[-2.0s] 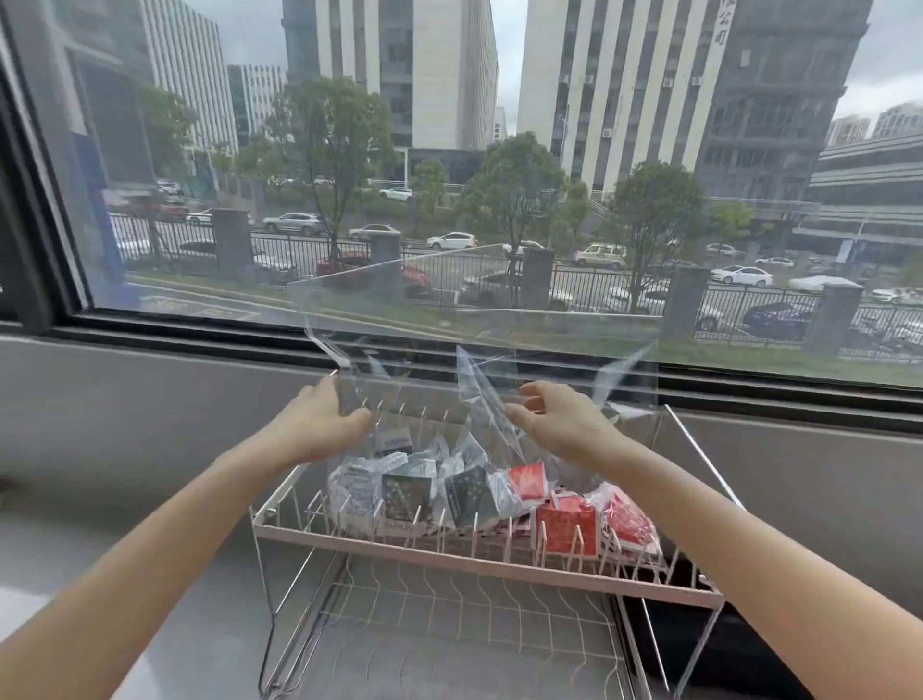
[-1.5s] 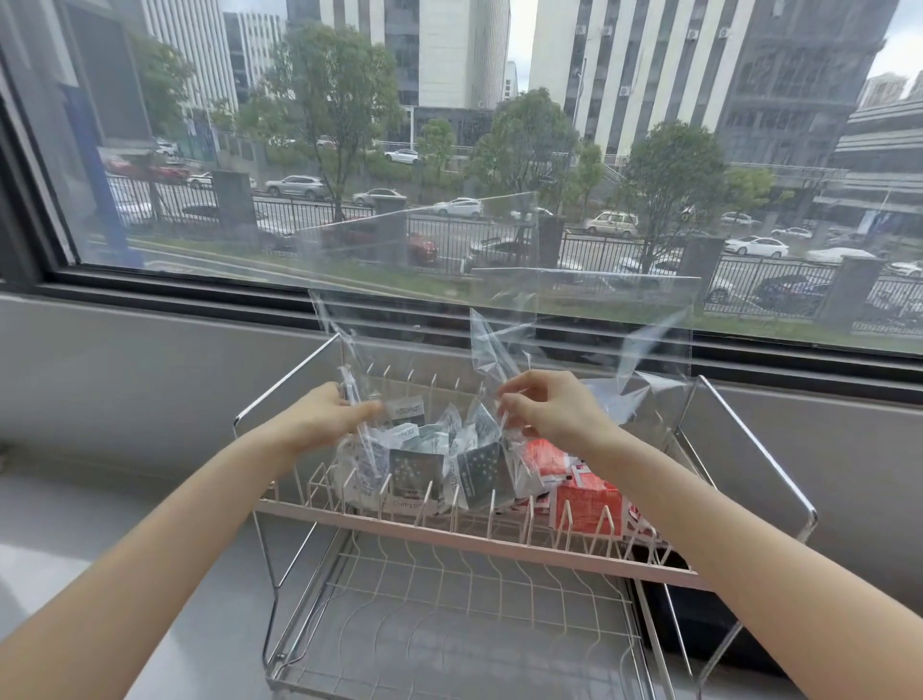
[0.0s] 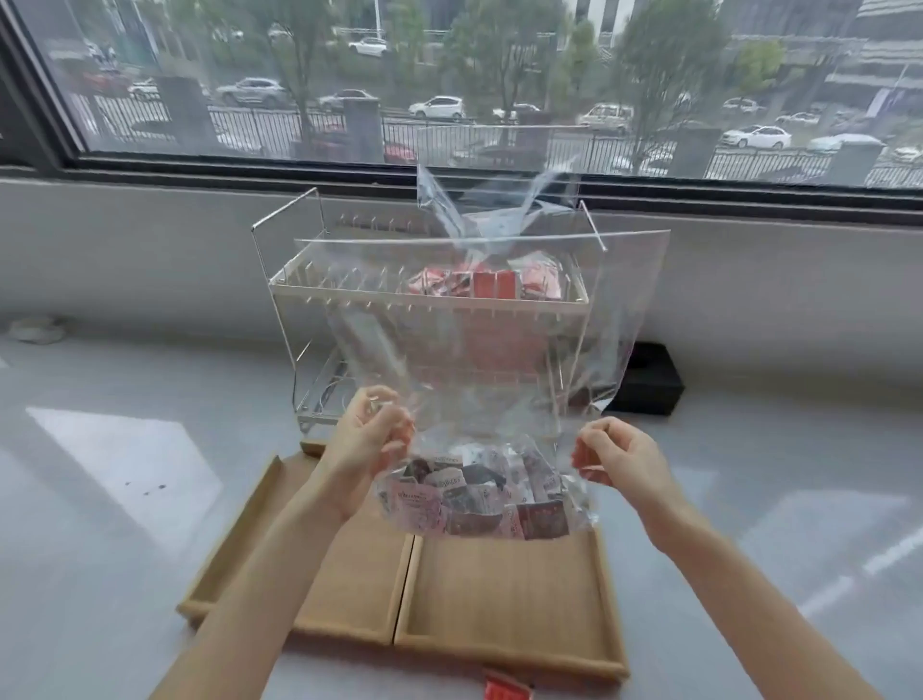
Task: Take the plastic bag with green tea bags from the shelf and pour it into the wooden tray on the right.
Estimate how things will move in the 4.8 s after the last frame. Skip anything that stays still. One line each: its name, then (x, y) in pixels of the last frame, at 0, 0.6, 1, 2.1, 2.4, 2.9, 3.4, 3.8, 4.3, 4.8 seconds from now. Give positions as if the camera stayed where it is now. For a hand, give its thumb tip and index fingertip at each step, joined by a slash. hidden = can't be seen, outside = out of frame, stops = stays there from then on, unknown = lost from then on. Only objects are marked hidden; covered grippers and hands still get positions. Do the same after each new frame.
clear plastic bag (green tea): (487, 404) (498, 460) (496, 447) (490, 467) (493, 471) (495, 475) (488, 456) (498, 445) (506, 442) (494, 437)
pile of green tea bags: (483, 494) (487, 522) (485, 520) (476, 530) (475, 531) (477, 532) (478, 530) (480, 529) stops
left hand: (405, 413)/(400, 402) (452, 413)/(460, 394) (431, 364)/(443, 363) (470, 398)/(458, 394) (475, 409)/(461, 410) (463, 409)/(450, 412) (431, 392)/(420, 401) (434, 381)/(423, 389) (422, 369)/(419, 376) (408, 368)/(407, 377)
right hand: (581, 434)/(575, 449) (590, 422)/(582, 411) (609, 371)/(604, 357) (456, 372)/(451, 377) (472, 370)/(456, 391) (475, 402)/(477, 409) (506, 352)/(481, 409) (533, 308)/(522, 329) (569, 321)/(579, 343) (594, 333)/(611, 349)

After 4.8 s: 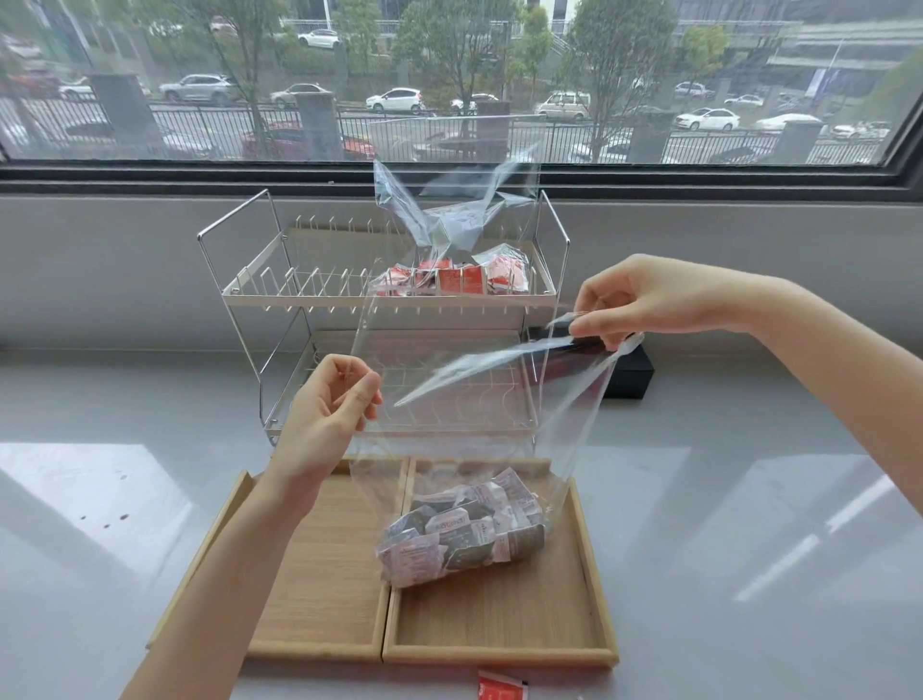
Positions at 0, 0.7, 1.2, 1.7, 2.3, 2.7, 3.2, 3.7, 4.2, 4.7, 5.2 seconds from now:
clear plastic bag (green tea): (469, 440) (456, 434) (450, 454) (460, 460) (487, 513) (495, 555) (504, 552) (503, 543) (494, 455) (482, 368) (462, 484)
pile of green tea bags: (464, 531) (464, 530) (469, 533) (474, 547) (501, 593) (498, 609) (499, 574) (487, 541) (480, 552) (484, 567) (484, 567)
left hand: (375, 375)/(375, 384) (356, 360)/(374, 362) (438, 491)/(386, 442) (425, 520)/(404, 512) (423, 561)/(423, 578) (425, 592)/(443, 620) (423, 611)/(413, 573) (410, 505)/(414, 492) (368, 353)/(380, 368) (338, 316)/(346, 298) (356, 537)/(363, 508)
right hand: (562, 327)/(580, 342) (611, 295)/(609, 270) (500, 476)/(518, 450) (518, 494)/(527, 517) (561, 552)/(558, 588) (568, 608)/(555, 627) (588, 558)/(585, 566) (636, 481)/(609, 465) (650, 309)/(633, 294) (638, 276)/(612, 244) (592, 540)/(562, 503)

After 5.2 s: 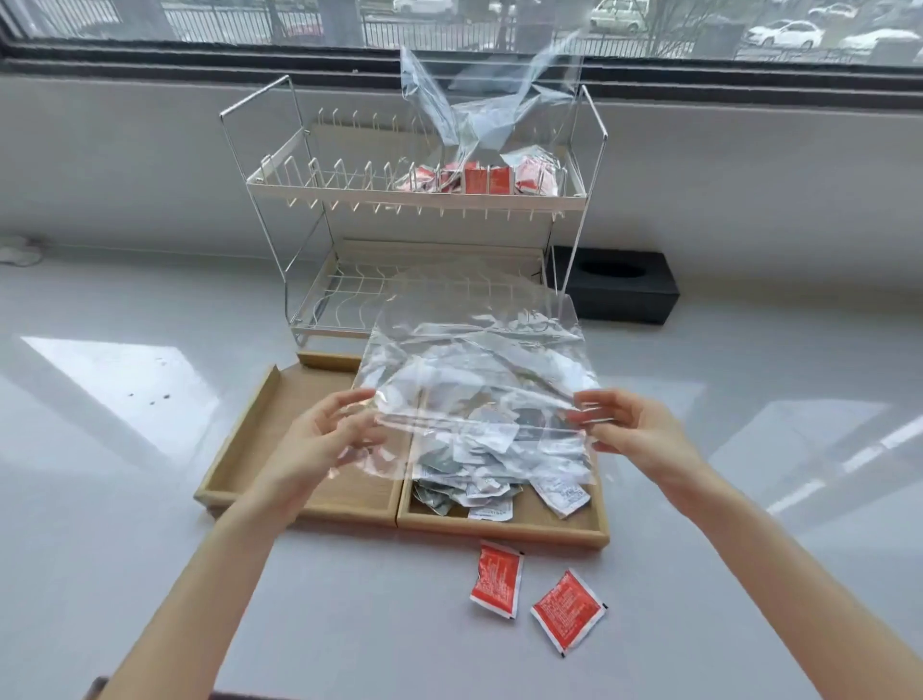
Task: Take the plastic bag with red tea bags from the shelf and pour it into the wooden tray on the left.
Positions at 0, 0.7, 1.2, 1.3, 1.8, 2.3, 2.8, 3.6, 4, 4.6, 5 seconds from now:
clear plastic bag (green tea): (476, 375) (476, 431) (478, 436) (478, 436) (493, 416) (552, 360) (654, 372) (642, 410) (654, 403) (663, 391) (663, 391)
left hand: (375, 413)/(381, 391) (383, 420)/(367, 421) (380, 383)/(378, 393) (378, 383)/(381, 390) (386, 360)/(394, 330) (460, 303)/(461, 307) (566, 299)/(565, 300) (575, 332)/(575, 329) (608, 326)/(599, 314) (577, 315)/(563, 300) (498, 205)/(491, 155)
right hand: (595, 435)/(570, 401) (568, 414)/(573, 397) (548, 365)/(559, 356) (547, 369)/(556, 357) (582, 352)/(573, 323) (683, 292)/(683, 296) (753, 298)/(743, 300) (712, 351)/(713, 334) (700, 338)/(702, 317) (660, 322)/(652, 282) (593, 210)/(588, 158)

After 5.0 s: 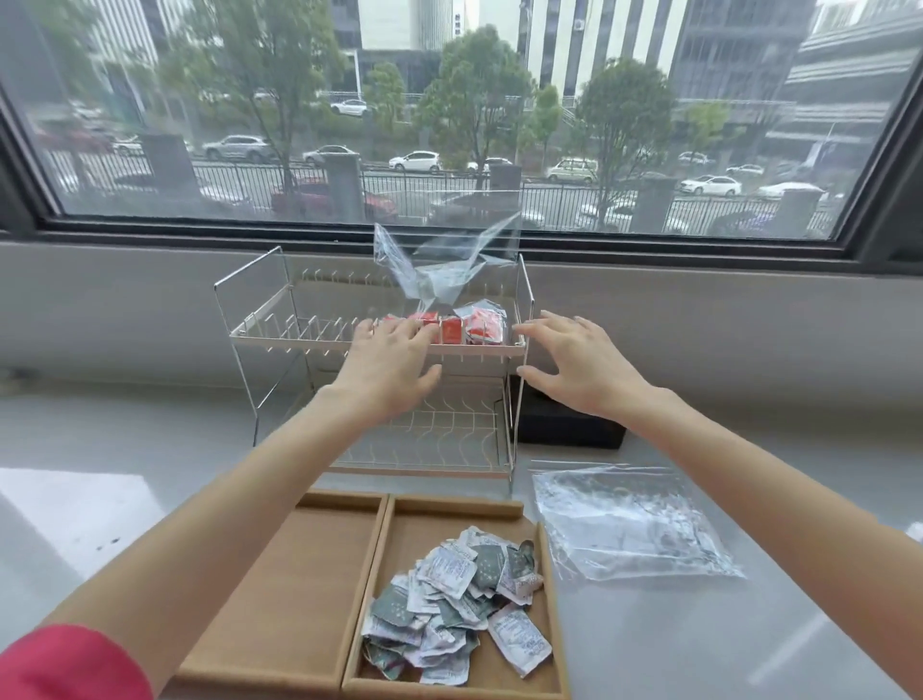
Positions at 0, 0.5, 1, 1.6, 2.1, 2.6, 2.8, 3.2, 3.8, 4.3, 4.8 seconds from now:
clear plastic bag (red tea): (450, 274) (450, 274) (450, 274) (436, 285) (415, 179) (403, 348) (404, 417) (423, 471) (410, 472) (399, 485) (404, 466)
pile of red tea bags: (454, 328) (454, 328) (454, 328) (429, 329) (401, 248) (385, 435) (392, 518) (402, 556) (385, 544) stops
left hand: (438, 359)/(434, 317) (373, 273)/(371, 229) (387, 281)/(356, 271) (397, 280)/(397, 291) (346, 190)/(356, 195) (312, 350)/(325, 356) (319, 438)/(327, 432) (333, 422)/(339, 417) (360, 411)/(370, 411) (363, 418)/(367, 403) (353, 415)/(351, 421)
right hand: (517, 364)/(512, 321) (467, 273)/(473, 243) (464, 286)/(501, 272) (459, 295)/(481, 299) (452, 201)/(457, 201) (455, 370)/(465, 375) (458, 453)/(472, 445) (496, 494)/(484, 478) (399, 359)/(391, 385) (357, 412)/(367, 422) (401, 344)/(388, 387)

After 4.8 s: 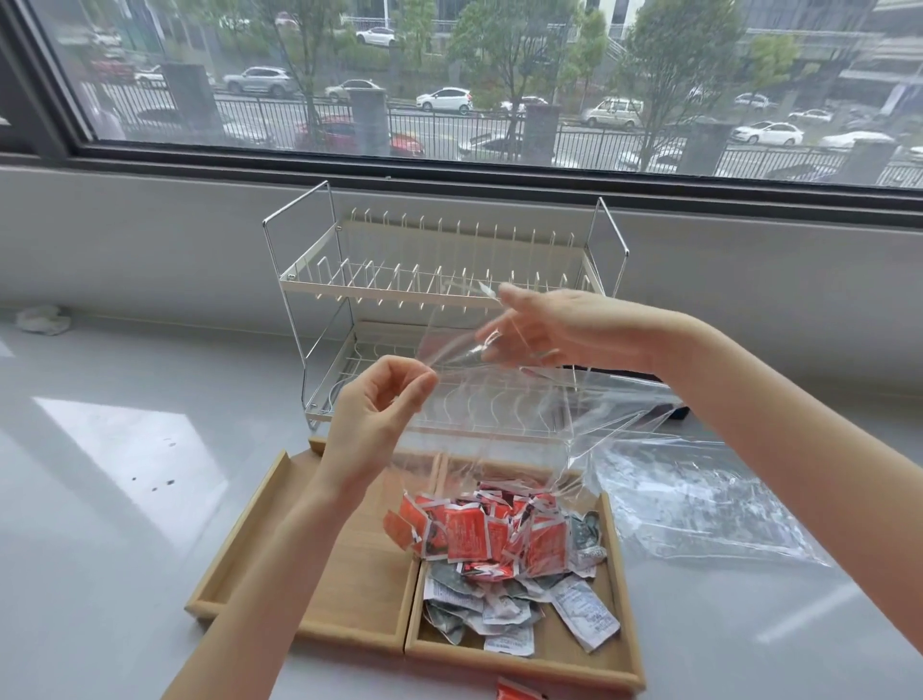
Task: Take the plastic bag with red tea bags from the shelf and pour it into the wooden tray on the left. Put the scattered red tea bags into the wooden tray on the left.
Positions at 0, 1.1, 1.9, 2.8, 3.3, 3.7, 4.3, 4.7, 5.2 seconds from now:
clear plastic bag (red tea): (498, 440) (498, 430) (494, 439) (475, 425) (412, 458) (322, 552) (313, 577) (315, 515) (294, 428)
pile of red tea bags: (479, 531) (484, 530) (478, 531) (478, 525) (409, 544) (335, 636) (326, 575) (329, 526) (335, 559)
left hand: (437, 379)/(436, 386) (398, 352)/(405, 362) (382, 344)/(390, 351) (429, 524)/(409, 500) (335, 520)/(323, 530) (246, 612)/(229, 649) (211, 583)/(223, 603) (179, 480)/(203, 474) (96, 364)/(125, 365)
right hand: (495, 299)/(473, 349) (590, 301)/(569, 314) (659, 371)/(632, 343) (536, 498)/(542, 476) (479, 513)/(478, 519) (404, 587)/(415, 635) (403, 586)/(395, 590) (432, 471)/(393, 454) (424, 332)/(393, 315)

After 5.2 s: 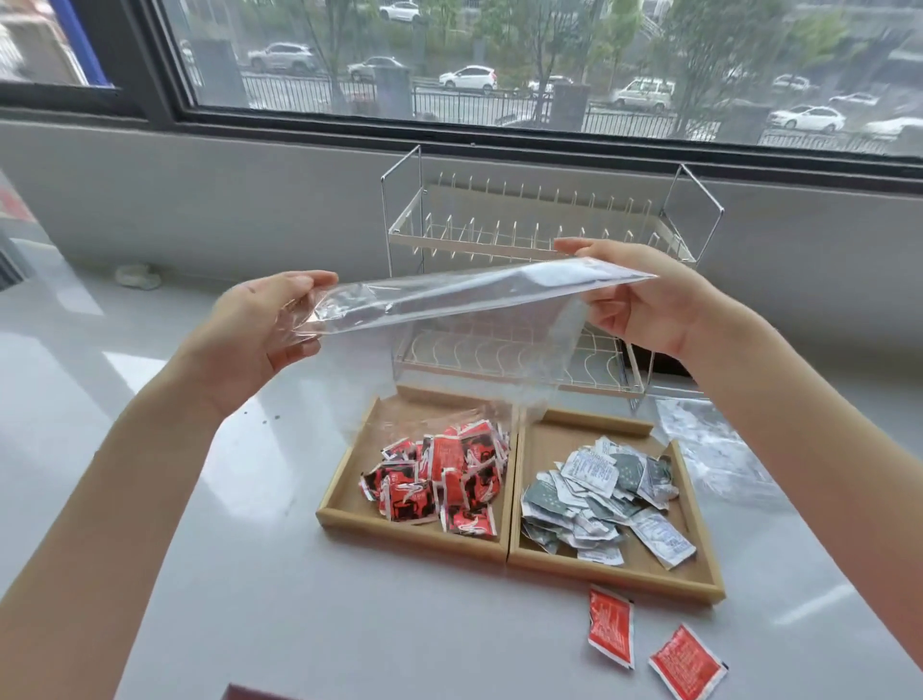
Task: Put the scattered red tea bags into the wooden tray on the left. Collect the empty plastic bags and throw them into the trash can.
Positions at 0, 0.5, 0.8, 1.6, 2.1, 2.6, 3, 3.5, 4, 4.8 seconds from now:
clear plastic bag (red tea): (461, 339) (524, 338) (580, 408) (582, 445) (581, 457) (611, 450) (697, 447) (817, 399) (783, 443) (760, 448)
left hand: (310, 277)/(340, 277) (409, 334)/(403, 298) (482, 437)/(487, 426) (511, 426)/(513, 448) (502, 422)/(511, 425) (512, 398)/(519, 390) (575, 396)/(578, 375) (693, 340)/(706, 343) (690, 377)/(679, 377) (697, 392)/(672, 375)
right hand: (573, 261)/(552, 244) (655, 325)/(625, 278) (697, 453)/(685, 384) (674, 424)/(673, 430) (679, 428)/(661, 422) (717, 411)/(702, 402) (801, 409)/(801, 374) outside (868, 396)/(876, 402) (824, 414)/(828, 398)

